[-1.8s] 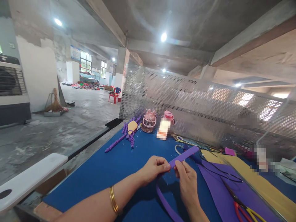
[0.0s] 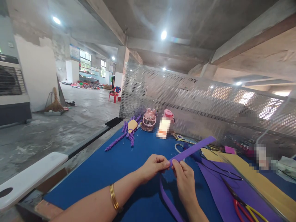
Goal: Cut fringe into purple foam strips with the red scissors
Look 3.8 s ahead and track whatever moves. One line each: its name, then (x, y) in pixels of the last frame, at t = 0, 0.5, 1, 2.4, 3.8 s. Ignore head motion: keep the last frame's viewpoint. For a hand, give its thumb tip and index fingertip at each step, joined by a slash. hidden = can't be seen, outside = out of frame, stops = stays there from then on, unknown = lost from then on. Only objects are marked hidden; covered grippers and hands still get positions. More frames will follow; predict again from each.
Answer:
long purple foam strip: (171, 162) (173, 161) (175, 160) (184, 156) (183, 151)

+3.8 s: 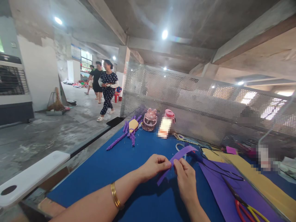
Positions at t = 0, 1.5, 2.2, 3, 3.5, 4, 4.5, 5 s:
long purple foam strip: (184, 151) (175, 145) (173, 144) (175, 151) (178, 158) (162, 160) (163, 156) (159, 158)
left hand: (174, 163)/(168, 170) (169, 155)/(166, 159) (168, 153)/(166, 158) (170, 159)/(166, 164) (171, 160)/(166, 168) (165, 150)/(166, 156) (165, 150)/(161, 143) (161, 143)/(164, 145)
right hand: (175, 159)/(181, 172) (166, 162)/(165, 169) (165, 163)/(167, 174) (173, 161)/(172, 152) (173, 163)/(166, 158) (169, 161)/(165, 165) (166, 162)/(165, 170) (162, 164)/(159, 173)

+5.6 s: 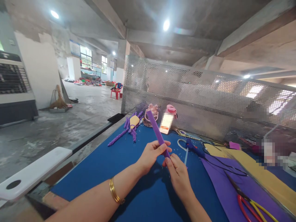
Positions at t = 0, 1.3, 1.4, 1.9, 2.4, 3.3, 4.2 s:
long purple foam strip: (163, 146) (143, 129) (142, 128) (138, 130) (145, 137) (148, 139) (150, 141)
left hand: (168, 145)/(171, 146) (161, 139)/(159, 137) (162, 140)/(160, 137) (160, 137)/(159, 136) (162, 140)/(162, 141) (167, 146)/(166, 146) (168, 149)/(168, 147)
right hand: (167, 157)/(163, 168) (168, 157)/(168, 168) (169, 158)/(169, 168) (173, 156)/(172, 167) (175, 154)/(172, 162) (175, 155)/(170, 164) (172, 157)/(171, 165)

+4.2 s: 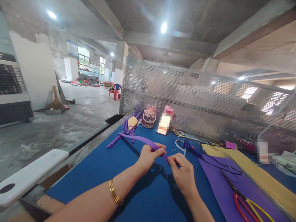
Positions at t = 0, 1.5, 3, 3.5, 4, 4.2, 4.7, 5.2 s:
long purple foam strip: (148, 142) (154, 142) (166, 156) (167, 158) (166, 157) (168, 155) (167, 155) (167, 158)
right hand: (170, 157)/(169, 165) (171, 157)/(169, 164) (171, 156)/(168, 161) (171, 156)/(168, 160) (169, 157)/(166, 159) (172, 156)/(170, 159) (171, 156)/(167, 157) (170, 157)/(167, 161)

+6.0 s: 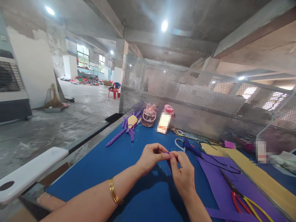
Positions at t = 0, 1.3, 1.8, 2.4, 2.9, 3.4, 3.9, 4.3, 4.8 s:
long purple foam strip: (209, 213) (166, 155) (164, 153) (154, 144) (150, 144) (151, 147) (154, 142) (170, 157) (169, 156)
left hand: (172, 158)/(168, 155) (164, 145)/(164, 146) (156, 137)/(156, 138) (134, 122)/(133, 126) (120, 124)/(122, 123) (110, 122)/(119, 123) (140, 127)/(140, 118) (168, 159)/(173, 154) (167, 158)/(169, 159)
right hand: (172, 155)/(168, 157) (169, 157)/(166, 162) (167, 157)/(166, 163) (172, 164)/(175, 174) (175, 163)/(175, 175) (187, 156)/(182, 150) (184, 156)/(185, 151) (175, 158)/(176, 154) (177, 156)/(175, 157)

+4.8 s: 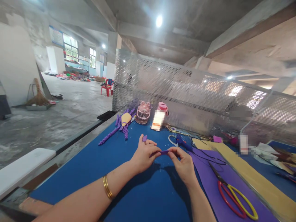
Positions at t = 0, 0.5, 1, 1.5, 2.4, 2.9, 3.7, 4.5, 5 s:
long purple foam strip: (163, 152) (148, 135) (149, 137) (128, 147) (130, 142) stops
scissors with red and yellow handles: (221, 180) (221, 180) (222, 182) (208, 176) (161, 156) (157, 156) (161, 157) stops
left hand: (160, 154)/(163, 155) (158, 151)/(159, 156) (157, 148)/(157, 155) (158, 146)/(158, 152) (155, 139)/(155, 142) stops
right hand: (170, 152)/(168, 153) (189, 161)/(188, 161) (237, 202)/(228, 189) unknown

